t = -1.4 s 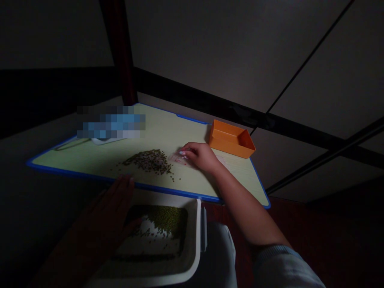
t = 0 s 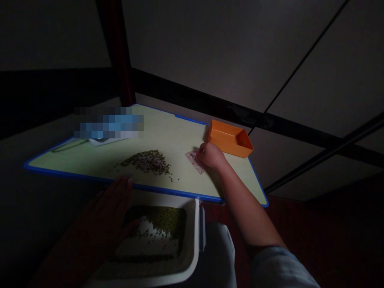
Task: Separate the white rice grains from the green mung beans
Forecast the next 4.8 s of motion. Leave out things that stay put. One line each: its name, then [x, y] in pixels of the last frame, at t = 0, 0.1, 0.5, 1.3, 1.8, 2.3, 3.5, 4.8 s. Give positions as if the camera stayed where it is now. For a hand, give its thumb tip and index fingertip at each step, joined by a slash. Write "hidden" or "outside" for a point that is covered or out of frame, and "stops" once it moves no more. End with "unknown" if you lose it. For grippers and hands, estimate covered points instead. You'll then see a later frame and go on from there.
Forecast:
clear pink plastic protractor: [194, 161] [197, 160] [189, 162] [187, 176] [183, 159] [182, 165] [188, 173] [185, 185]
right hand: [195, 155]/[199, 156] [198, 153]/[201, 155] [190, 155]/[192, 157] [184, 169]/[186, 169] [184, 154]/[185, 156] [184, 159]/[182, 161] [185, 166]/[186, 168] [178, 179]/[185, 179]

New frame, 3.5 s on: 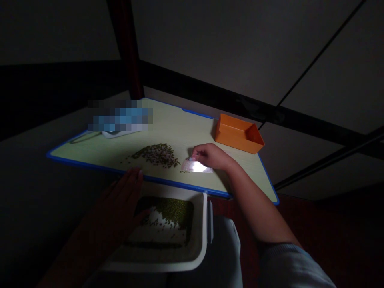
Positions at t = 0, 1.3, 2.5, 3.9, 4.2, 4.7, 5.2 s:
clear pink plastic protractor: [196, 166] [193, 178] [201, 160] [197, 163] [193, 165] stops
right hand: [192, 159]/[193, 162] [186, 172]/[193, 172] [199, 153]/[203, 155] [195, 155]/[200, 158] [191, 157]/[195, 160] stops

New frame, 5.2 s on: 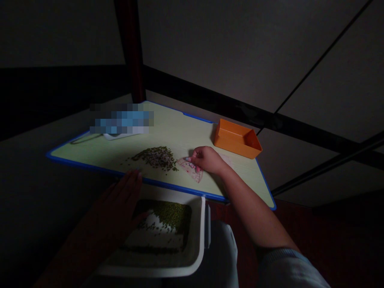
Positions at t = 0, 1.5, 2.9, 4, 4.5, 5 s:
clear pink plastic protractor: [191, 168] [202, 158] [184, 157] [189, 164] [188, 162] [188, 165]
right hand: [189, 160]/[193, 164] [203, 149]/[206, 153] [185, 150]/[185, 152] [190, 156]/[191, 160] [189, 154]/[191, 159] [186, 157]/[189, 161]

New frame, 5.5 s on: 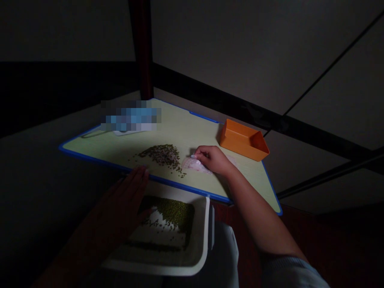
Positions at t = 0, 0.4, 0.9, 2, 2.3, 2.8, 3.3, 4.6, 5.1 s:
clear pink plastic protractor: [194, 164] [194, 167] [195, 165] [193, 170] [192, 170] [189, 170] [184, 171] [184, 178] [192, 169]
right hand: [193, 157]/[195, 160] [192, 159]/[195, 163] [193, 158]/[196, 161] [187, 162]/[192, 165] [187, 161]/[191, 165] [184, 162]/[189, 166] [180, 161]/[182, 165] [179, 168]/[183, 172] [188, 159]/[191, 163]

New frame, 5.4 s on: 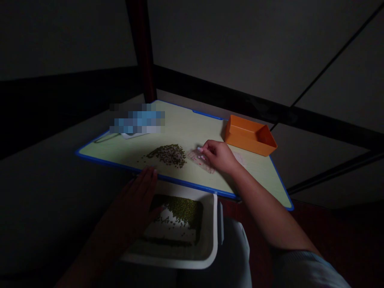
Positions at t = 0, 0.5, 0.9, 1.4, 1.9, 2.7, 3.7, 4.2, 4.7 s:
clear pink plastic protractor: [201, 160] [182, 174] [193, 166] [206, 152] [198, 154] [215, 164] [215, 163] [213, 165] [217, 168]
right hand: [199, 151]/[202, 155] [180, 162]/[185, 166] [191, 156]/[194, 159] [208, 143]/[209, 148] [198, 146]/[199, 149] [210, 155]/[214, 158] [209, 154]/[213, 158] [208, 157]/[212, 160] [213, 161]/[215, 162]

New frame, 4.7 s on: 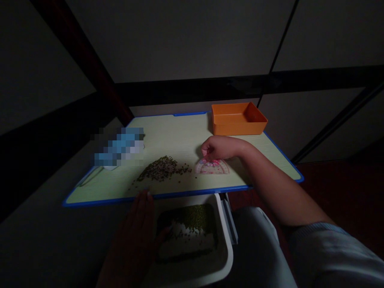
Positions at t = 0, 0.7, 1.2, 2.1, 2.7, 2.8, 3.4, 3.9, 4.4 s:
clear pink plastic protractor: [212, 166] [205, 176] [208, 172] [207, 172] [206, 175] [205, 176] [206, 171] [204, 172] [201, 173]
right hand: [205, 161]/[208, 161] [199, 170]/[205, 171] [204, 163]/[208, 165] [203, 165]/[206, 166] [200, 168]/[205, 169] [199, 169]/[205, 170] [202, 162]/[206, 166] [200, 164]/[205, 167] [194, 165]/[202, 167]

